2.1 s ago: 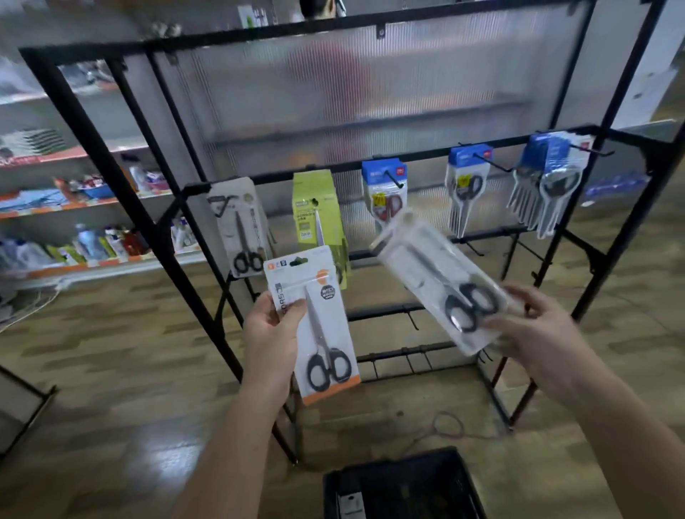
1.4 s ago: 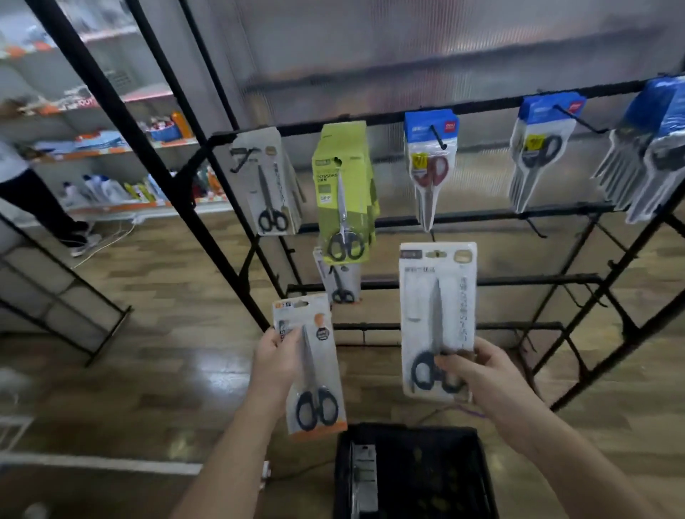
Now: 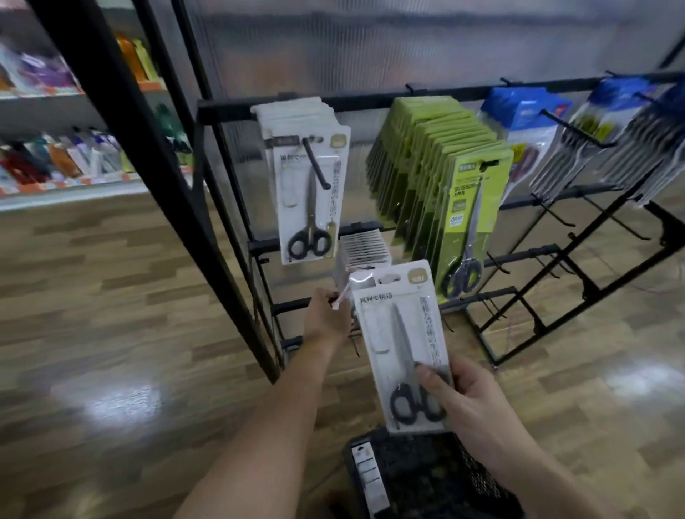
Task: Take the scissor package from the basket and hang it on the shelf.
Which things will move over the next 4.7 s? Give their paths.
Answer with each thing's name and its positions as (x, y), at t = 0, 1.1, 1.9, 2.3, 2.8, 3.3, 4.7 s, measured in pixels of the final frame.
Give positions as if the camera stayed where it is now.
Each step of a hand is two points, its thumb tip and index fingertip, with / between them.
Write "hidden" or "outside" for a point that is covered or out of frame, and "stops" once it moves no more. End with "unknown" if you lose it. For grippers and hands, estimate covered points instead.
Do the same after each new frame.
orange-and-white scissors package: (345, 294) hidden (363, 294) stops
white scissors package with gold label: (404, 348) (339, 308) (319, 211) (305, 202) stops
orange-and-white scissors package: (370, 478) (370, 478) (370, 478) (370, 478) (370, 478) (370, 478) (384, 470)
left hand: (347, 297)/(337, 302) (275, 317)/(273, 296) (263, 308)/(263, 287) (341, 345)/(331, 329) (480, 452)/(461, 431) (453, 487)/(449, 486) (376, 496)/(362, 468)
right hand: (415, 362)/(409, 364) (358, 318)/(342, 313) (330, 220)/(336, 244) (408, 362)/(406, 335) (542, 453)/(528, 422) (509, 501)/(499, 481) (388, 502)/(388, 501)

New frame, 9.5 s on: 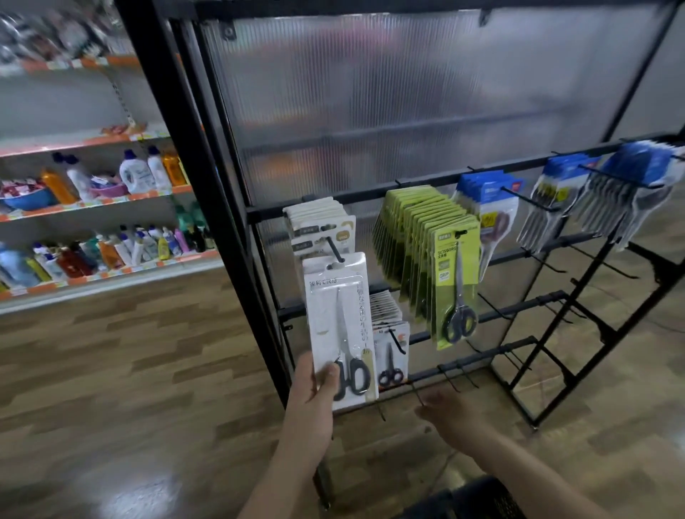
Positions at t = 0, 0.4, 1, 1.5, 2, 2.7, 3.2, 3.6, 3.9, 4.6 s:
white scissors package with gold label: (340, 332) (346, 329) (332, 292) (331, 279) stops
left hand: (336, 364)/(339, 351) (340, 358)/(345, 349) (327, 319)/(318, 328) (404, 384)/(381, 365) (620, 462)/(577, 417) outside/(487, 518) outside outside outside outside
right hand: (417, 412)/(421, 406) (424, 412)/(433, 410) (432, 426)/(437, 414) (508, 423)/(501, 394) outside/(670, 410) outside/(546, 496) outside outside outside outside

